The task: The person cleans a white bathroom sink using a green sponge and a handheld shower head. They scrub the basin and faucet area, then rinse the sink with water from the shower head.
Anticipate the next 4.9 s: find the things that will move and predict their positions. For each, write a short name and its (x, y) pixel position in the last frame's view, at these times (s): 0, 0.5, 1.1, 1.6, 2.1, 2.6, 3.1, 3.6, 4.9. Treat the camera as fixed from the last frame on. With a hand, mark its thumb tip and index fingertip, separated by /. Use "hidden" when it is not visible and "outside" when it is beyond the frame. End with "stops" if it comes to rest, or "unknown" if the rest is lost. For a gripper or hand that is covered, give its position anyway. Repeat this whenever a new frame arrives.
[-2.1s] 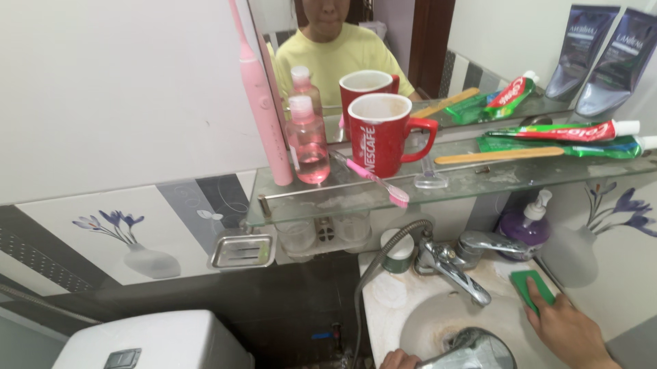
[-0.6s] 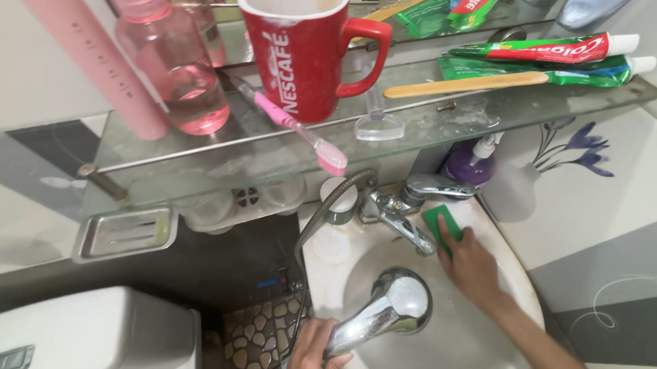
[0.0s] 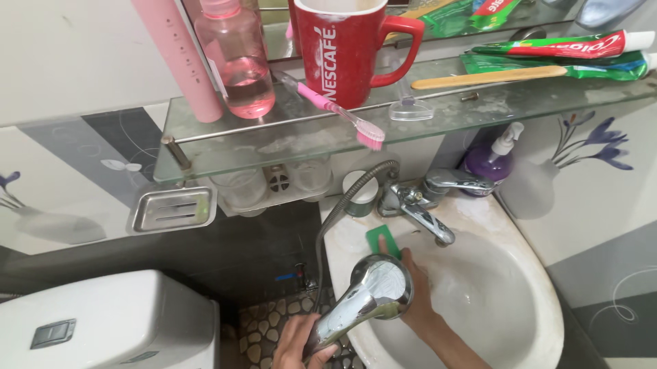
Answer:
green scrub brush: (382, 242) (344, 221) (361, 238) (423, 236) (463, 241) (425, 259) (400, 251) (497, 251) (404, 316)
chrome handheld shower head: (361, 301) (358, 305) (335, 296) (353, 296) (369, 291) (357, 290) (346, 284) (358, 281) (342, 286)
left hand: (329, 346)/(313, 318) (326, 353)/(310, 323) (309, 343)/(292, 316) (321, 340)/(307, 310) (333, 331)/(318, 303) (324, 327)/(309, 300) (313, 328)/(300, 301) (323, 324)/(312, 296) (314, 331)/(298, 307)
right hand: (388, 263)/(398, 237) (348, 245)/(342, 216) (364, 271)/(360, 228) (417, 257)/(422, 236) (463, 253)/(468, 227) (437, 256)/(423, 248) (416, 252)/(401, 244) (481, 259)/(499, 248) (410, 334)/(402, 300)

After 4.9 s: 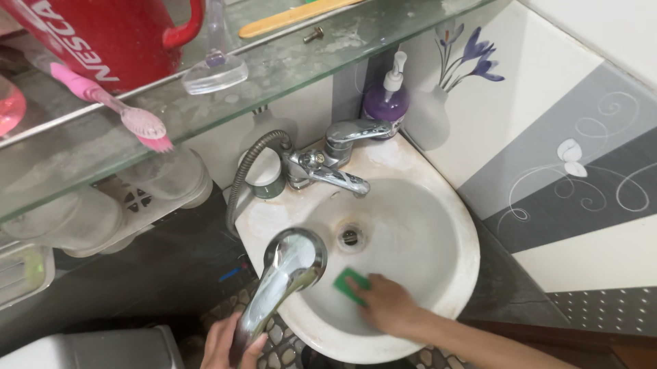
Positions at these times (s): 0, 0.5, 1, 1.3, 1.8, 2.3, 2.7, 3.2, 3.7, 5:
green scrub brush: (352, 285) (341, 281) (390, 222) (328, 228) (387, 216) (365, 237) (406, 183) (396, 211) (377, 163) hidden
chrome handheld shower head: (281, 277) (314, 270) (342, 279) (356, 306) (336, 303) (280, 275) (296, 276) (312, 263) (314, 264) (341, 259)
left hand: (260, 335)/(238, 315) (290, 321)/(275, 298) (318, 319)/(309, 290) (335, 334)/(328, 304) (315, 342)/(305, 307) (259, 333)/(240, 309) (275, 325)/(256, 300) (294, 309)/(276, 284) (296, 304)/(280, 280) (320, 298)/(308, 272)
right hand: (361, 300)/(346, 270) (346, 276)/(346, 261) (397, 241)/(388, 214) (346, 245)/(332, 213) (396, 236)/(381, 212) (379, 259)/(367, 230) (414, 203)/(405, 158) (411, 223)/(399, 196) (398, 178)/(380, 150) (362, 230)/(351, 234)

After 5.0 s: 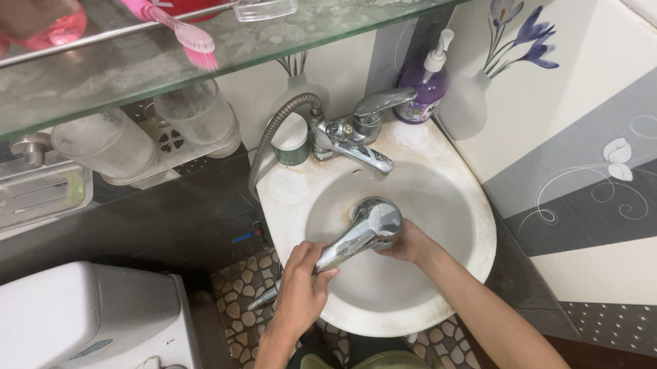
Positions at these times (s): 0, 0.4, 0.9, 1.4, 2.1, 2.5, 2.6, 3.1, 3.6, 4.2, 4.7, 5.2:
green scrub brush: hidden (393, 232) (337, 224) (353, 211) (354, 247) (349, 215) (348, 207) (295, 183) (276, 184) (322, 176) (304, 171) (313, 173)
chrome handheld shower head: (358, 236) (332, 235) (290, 230) (305, 229) (317, 224) (315, 240) (306, 237) (245, 226) (239, 237) (271, 236) (275, 240) (275, 232)
left hand: (334, 270)/(324, 244) (311, 274)/(302, 249) (272, 279)/(255, 258) (281, 277)/(265, 253) (291, 271)/(276, 246) (288, 282)/(273, 258) (280, 282)/(264, 259) (239, 277)/(221, 262) (229, 287)/(211, 270) (252, 287)/(235, 267) (260, 289)/(241, 268) (259, 283)/(242, 261)
right hand: (381, 215)/(369, 217) (398, 245)/(401, 230) (329, 233)/(342, 232) (334, 233)/(351, 222) (370, 257)/(376, 239) (335, 243)/(338, 229) (344, 231)/(348, 213) (318, 205)/(306, 172) (297, 200)/(283, 172) (337, 198)/(327, 166) (324, 193)/(312, 160) (317, 194)/(319, 169)

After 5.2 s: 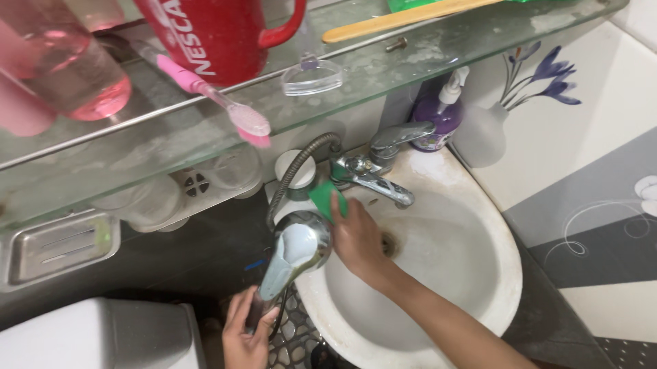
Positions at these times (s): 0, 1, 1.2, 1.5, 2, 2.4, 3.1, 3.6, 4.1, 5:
green scrub brush: (327, 199) (312, 187) (312, 196) (309, 181) (316, 176) (309, 183) (442, 170) (422, 148) (520, 170) (518, 202)
chrome handheld shower head: (288, 257) (281, 256) (282, 256) (283, 260) (289, 257) (292, 260) (342, 271) (369, 272) (356, 161) (338, 154)
green jar with white lid: (296, 174) (279, 181) stops
left hand: (273, 311)/(256, 288) (263, 308)/(246, 286) (264, 306)/(248, 284) (263, 306)/(249, 283) (266, 307)/(249, 283) (270, 312)/(253, 286) (307, 317)/(295, 291) (332, 315)/(318, 288) (340, 229)/(318, 202) (322, 210)/(304, 185)
right hand: (331, 220)/(333, 195) (310, 209)/(324, 181) (327, 225)/(329, 188) (314, 205)/(320, 175) (316, 194)/(326, 173) (317, 202)/(323, 171) (421, 194)/(425, 166) (402, 170)/(400, 151) (468, 190)/(471, 161) (467, 196)/(471, 173)

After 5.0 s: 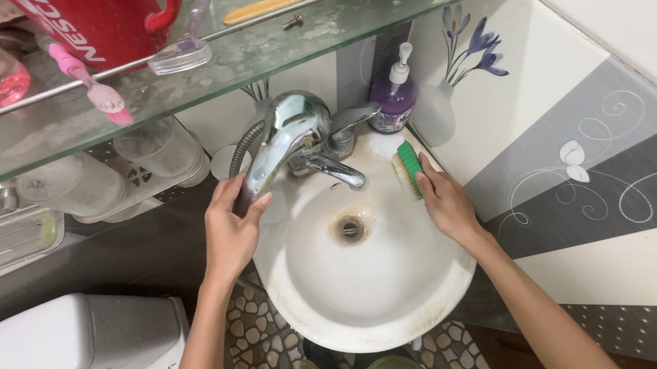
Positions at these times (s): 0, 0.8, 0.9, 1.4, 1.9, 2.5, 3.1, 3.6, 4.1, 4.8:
green scrub brush: (409, 168) (449, 191) (449, 189) (396, 132) (379, 138) (379, 138) (379, 138) (400, 145) (381, 124) (403, 227)
chrome handheld shower head: (281, 140) (369, 223) (375, 222) (377, 210) (378, 189) (392, 187) (389, 224) (418, 201) (407, 169) (372, 256)
purple soap pump bottle: (392, 100) (392, 100) (392, 100) (392, 100) (386, 108) (400, 87) (371, 110) stops
left hand: (268, 195)/(252, 172) (328, 262)/(326, 233) (331, 257)/(333, 227) (332, 245)/(336, 214) (333, 230)/(337, 198) (352, 212)/(357, 185) (340, 248)/(348, 217) (364, 227)/(371, 197) (362, 203)/(358, 171) (336, 301)/(327, 270)
right hand: (419, 175)/(425, 153) (454, 215)/(474, 190) (454, 215)/(476, 189) (414, 149)/(428, 127) (391, 90)/(405, 88) (416, 55)/(433, 61) (380, 91)/(398, 84) (422, 176)/(418, 145) (406, 149)/(405, 119) (443, 238)/(438, 206)

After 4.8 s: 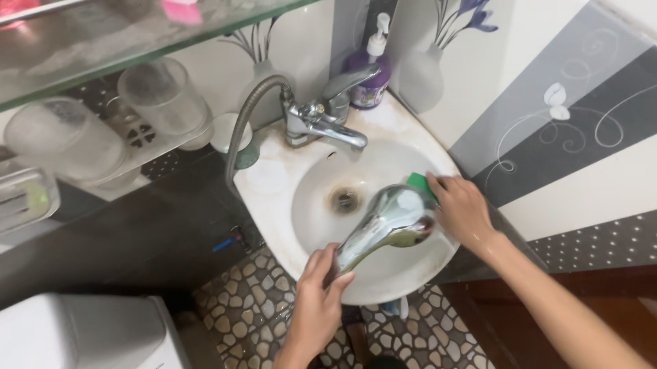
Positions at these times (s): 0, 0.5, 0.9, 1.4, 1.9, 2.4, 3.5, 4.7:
green scrub brush: (420, 186) (311, 212) (320, 197) (358, 223) (341, 190) hidden (229, 204) (307, 222)
chrome handheld shower head: (382, 225) (295, 284) (282, 279) (310, 250) (332, 247) (358, 264) (237, 273) (325, 251)
left hand: (351, 273)/(338, 245) (276, 342)/(260, 318) (261, 337)/(244, 314) (283, 300)/(264, 279) (306, 302)/(291, 279) (330, 308)/(318, 279) (236, 332)/(210, 317) (300, 300)/(288, 275)
right hand: (438, 209)/(432, 179) (307, 209)/(308, 221) (307, 214)/(311, 222) (386, 223)/(377, 205) (370, 206)/(352, 188) (417, 230)/(407, 217) (275, 186)/(287, 178) (314, 242)/(316, 231)

